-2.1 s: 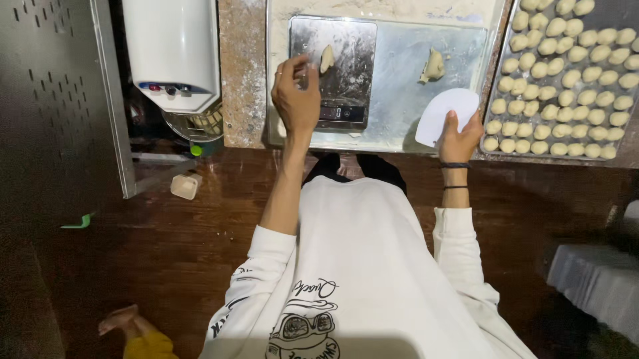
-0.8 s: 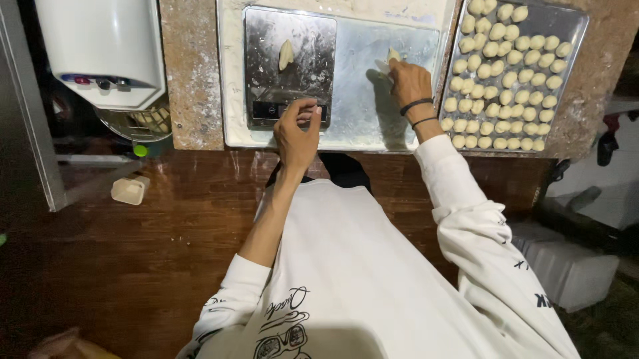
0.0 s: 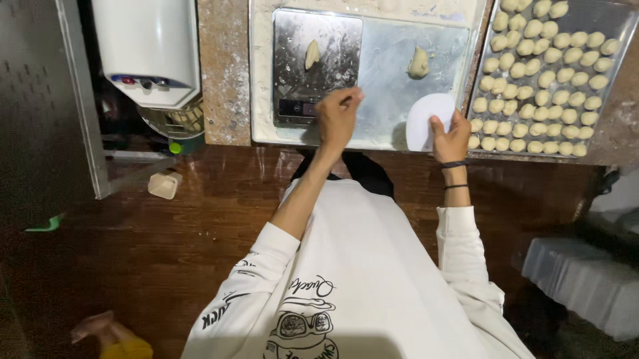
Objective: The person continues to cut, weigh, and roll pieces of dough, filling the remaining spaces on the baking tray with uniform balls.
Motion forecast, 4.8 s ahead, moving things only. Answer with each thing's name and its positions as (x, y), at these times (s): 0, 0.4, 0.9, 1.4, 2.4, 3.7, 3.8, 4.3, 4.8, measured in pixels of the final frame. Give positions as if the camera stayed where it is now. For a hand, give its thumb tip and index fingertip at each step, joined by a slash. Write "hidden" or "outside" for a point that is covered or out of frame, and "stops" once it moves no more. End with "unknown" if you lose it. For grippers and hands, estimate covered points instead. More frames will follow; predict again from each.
white plastic dough scraper: (429, 120) (416, 115) (427, 115) (426, 109) (450, 90) (425, 102) stops
left hand: (366, 103)/(362, 98) (305, 61)/(308, 45) (304, 70)/(311, 35) (298, 39)/(293, 23) (391, 89)/(392, 79) (342, 95)/(343, 88) (331, 101)/(330, 93) (270, 108)/(269, 103) (351, 144)/(356, 140)
right hand: (433, 122)/(440, 117) (424, 118)/(426, 112) (435, 118)/(437, 120) (433, 111)/(436, 110) (454, 92)/(470, 89) (342, 94)/(342, 88) (328, 101)/(326, 97) (312, 87)/(308, 82) (315, 57)/(312, 57)

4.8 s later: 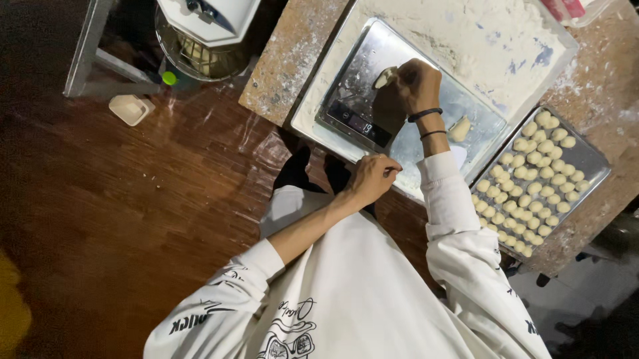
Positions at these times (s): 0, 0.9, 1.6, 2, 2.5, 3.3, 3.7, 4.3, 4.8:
small dough piece: (385, 78) (385, 78) (395, 108) hidden hidden hidden hidden (401, 100) (406, 93)
left hand: (396, 176)/(401, 175) (453, 171)/(450, 165) (402, 97)/(416, 90) (426, 140)/(453, 135) (422, 135)/(476, 140) (386, 81)/(440, 66) (392, 56)/(440, 51) (321, 69)/(369, 43) (293, 106)/(325, 97)
right hand: (401, 83)/(400, 82) (420, 114)/(420, 72) (405, 123)/(410, 94) (459, 160)/(502, 122) (425, 206)/(463, 144) (426, 169)/(456, 121) (435, 150)/(447, 77) (396, 113)/(404, 99) (446, 102)/(452, 93)

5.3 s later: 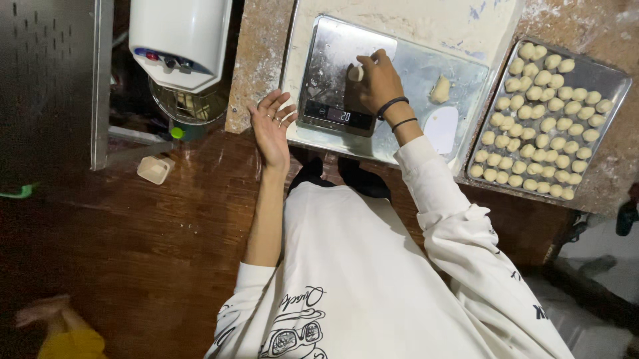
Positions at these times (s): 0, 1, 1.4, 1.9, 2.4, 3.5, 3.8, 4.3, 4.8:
white plastic dough scraper: (441, 129) (441, 129) (441, 129) (441, 129) (441, 129) (449, 95) (440, 97) (435, 104) (451, 119)
small dough piece: (356, 73) hidden hidden (592, 78) (570, 74) stops
left hand: (250, 113)/(280, 98) (494, 131)/(516, 90) (563, 85)/(588, 76) (518, 106)/(523, 98) (470, 117)/(470, 108) (374, 98)/(384, 98) (378, 86)/(388, 88) (396, 91)/(403, 90) (423, 120)/(419, 92)
right hand: (363, 92)/(361, 64) (519, 132)/(539, 99) (620, 139)/outside (606, 87)/(609, 72) (563, 99)/(585, 87) (461, 91)/(474, 89) (456, 88)/(469, 84) (439, 88)/(448, 77) (460, 117)/(465, 118)

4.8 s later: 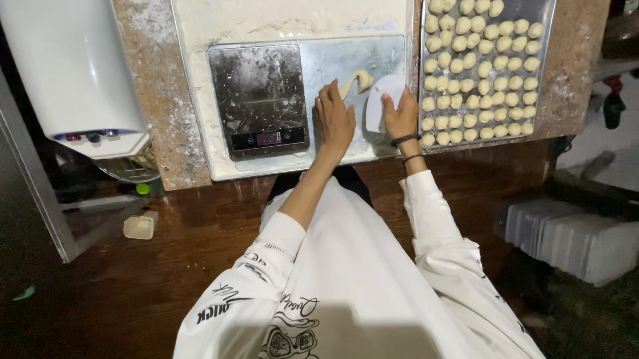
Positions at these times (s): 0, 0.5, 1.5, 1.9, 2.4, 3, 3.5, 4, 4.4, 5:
white plastic dough scraper: (382, 101) (368, 76) (387, 104) (367, 119) (363, 122) hidden hidden (371, 110) (359, 117) (356, 118)
small dough piece: (345, 89) (348, 84) (307, 92) (255, 95) stops
left hand: (353, 113)/(338, 88) (346, 103)/(343, 84) (316, 101)/(315, 91) (247, 102)/(240, 79) (239, 106)/(233, 97) (286, 127)/(285, 121) (312, 134)/(311, 128) (341, 131)/(334, 123) (335, 101)/(341, 108) (253, 100)/(246, 91)
right hand: (387, 100)/(394, 98) (376, 71)/(384, 65) (396, 103)/(398, 100) (377, 118)/(379, 112) (371, 122)/(376, 116) (382, 105)/(379, 96) (377, 97)/(369, 96) (381, 109)/(384, 104) (362, 116)/(376, 108) (333, 118)/(338, 105)

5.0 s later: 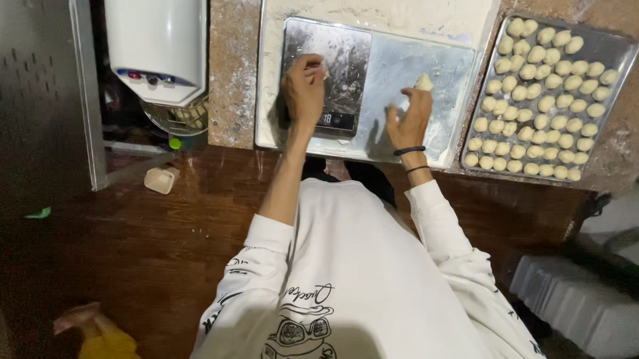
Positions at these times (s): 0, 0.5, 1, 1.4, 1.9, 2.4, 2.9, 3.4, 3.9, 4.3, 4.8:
small dough piece: (323, 72) (323, 72) (311, 76) (307, 79) hidden hidden hidden hidden (319, 72) (299, 83) (299, 83)
left hand: (325, 73)/(321, 62) (300, 61)/(302, 57) (203, 93)/(225, 93) (263, 93)/(274, 81) (338, 82)/(376, 62) (283, 68)/(348, 54) (288, 83)/(340, 70) (252, 81)/(309, 53) (217, 96)/(253, 68) (204, 104)/(234, 83) (191, 119)/(217, 97)
right hand: (394, 110)/(402, 99) (347, 83)/(342, 72) (307, 95)/(308, 76) (304, 89)/(304, 59) (318, 87)/(314, 32) (302, 135)/(313, 73) (281, 138)/(280, 63) (288, 145)/(290, 88) (330, 92)/(322, 68) (363, 39)/(365, 31) (313, 80)/(315, 56)

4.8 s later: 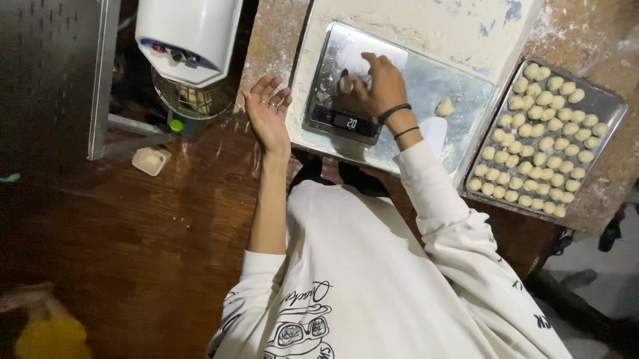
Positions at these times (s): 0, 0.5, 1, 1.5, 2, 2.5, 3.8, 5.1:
small dough piece: (345, 85) (365, 101) (486, 126) (590, 148) (595, 102) (588, 102) stops
irregular dough lump: (444, 107) (444, 107) (444, 107) (444, 107) (444, 107) (444, 107) (448, 111) (363, 94)
left hand: (245, 99)/(271, 82) (352, 88)/(376, 83) (500, 100)/(530, 97) (546, 110)/(557, 100) (510, 141)/(503, 131) (465, 122)/(467, 114) (318, 121)/(327, 114) (284, 130)/(293, 123)
right hand: (358, 84)/(364, 62) (367, 111)/(371, 113) (503, 151)/(527, 105) (602, 151)/(610, 137) (597, 108)/(609, 101) (471, 140)/(493, 126) (455, 116)/(453, 114) (402, 92)/(401, 87)

